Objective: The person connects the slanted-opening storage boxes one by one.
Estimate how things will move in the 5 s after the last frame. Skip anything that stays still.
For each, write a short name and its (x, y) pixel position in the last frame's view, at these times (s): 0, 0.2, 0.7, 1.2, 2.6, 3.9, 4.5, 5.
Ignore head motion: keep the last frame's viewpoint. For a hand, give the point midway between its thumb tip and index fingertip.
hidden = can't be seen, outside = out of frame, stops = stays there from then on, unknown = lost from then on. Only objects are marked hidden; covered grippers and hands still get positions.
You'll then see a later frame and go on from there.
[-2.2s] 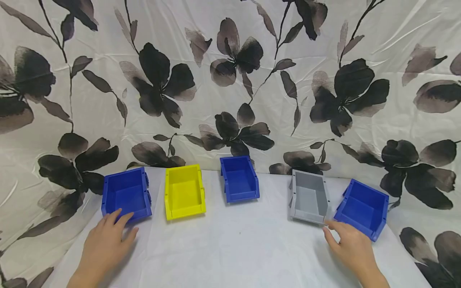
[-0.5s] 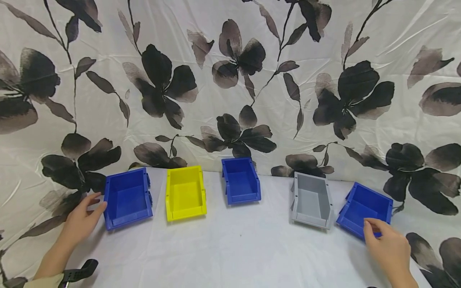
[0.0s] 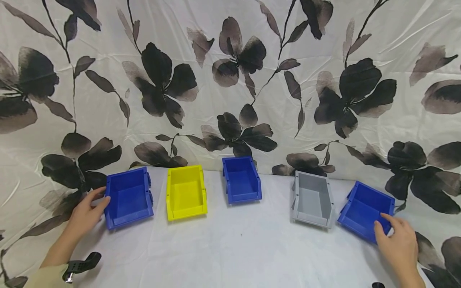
blue plastic storage bin: (129, 197) (129, 197) (129, 197) (129, 197) (125, 195) (163, 207) (178, 227) (184, 238)
left hand: (102, 191) (104, 190) (107, 187) (109, 183) (103, 181) (142, 185) (159, 201) (165, 212)
right hand: (372, 218) (377, 217) (383, 216) (385, 211) (382, 204) stops

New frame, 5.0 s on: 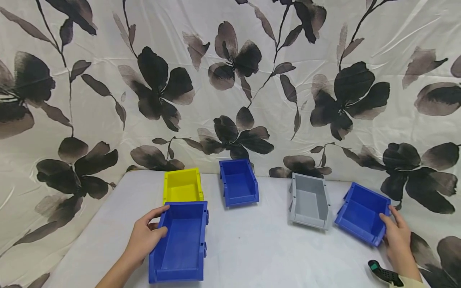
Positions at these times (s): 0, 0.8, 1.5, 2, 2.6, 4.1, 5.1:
blue plastic storage bin: (363, 213) (363, 213) (363, 213) (363, 213) (364, 213) (319, 216) (260, 226)

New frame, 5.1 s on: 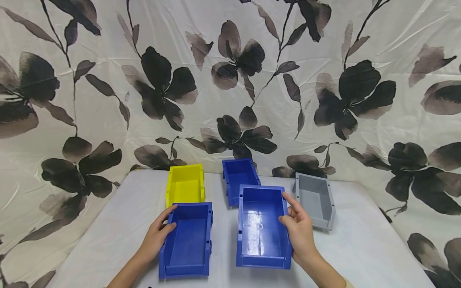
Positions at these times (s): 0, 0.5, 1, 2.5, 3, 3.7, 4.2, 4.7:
blue plastic storage bin: (264, 226) (250, 230) (240, 232) (236, 230) stops
right hand: (274, 204) (261, 206) (251, 208) (244, 207) stops

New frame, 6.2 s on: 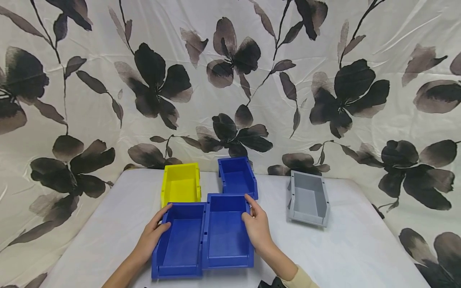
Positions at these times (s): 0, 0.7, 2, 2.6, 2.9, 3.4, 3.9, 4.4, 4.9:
right hand: (238, 203) (217, 202) unknown

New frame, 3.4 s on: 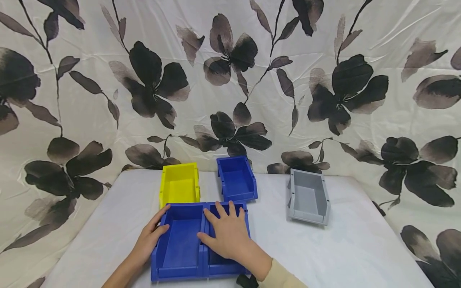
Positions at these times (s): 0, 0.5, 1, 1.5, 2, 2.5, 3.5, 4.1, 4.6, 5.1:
gray plastic storage bin: (309, 196) (309, 196) (309, 196) (309, 196) (309, 196) (309, 196) (309, 196) (309, 198) (307, 202) (305, 207)
right hand: (195, 219) (222, 196) (261, 182) (292, 183) (313, 182) (318, 185) (315, 186) (318, 188) (316, 189) (313, 192)

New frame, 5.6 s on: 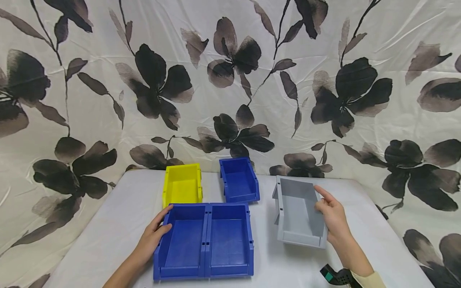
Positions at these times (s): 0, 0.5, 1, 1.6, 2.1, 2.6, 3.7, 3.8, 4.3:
gray plastic storage bin: (300, 211) (294, 215) (289, 221) (283, 224) (279, 228) stops
right hand: (308, 195) (302, 196) (296, 200) (289, 204) (285, 206) (285, 206) (282, 208) stops

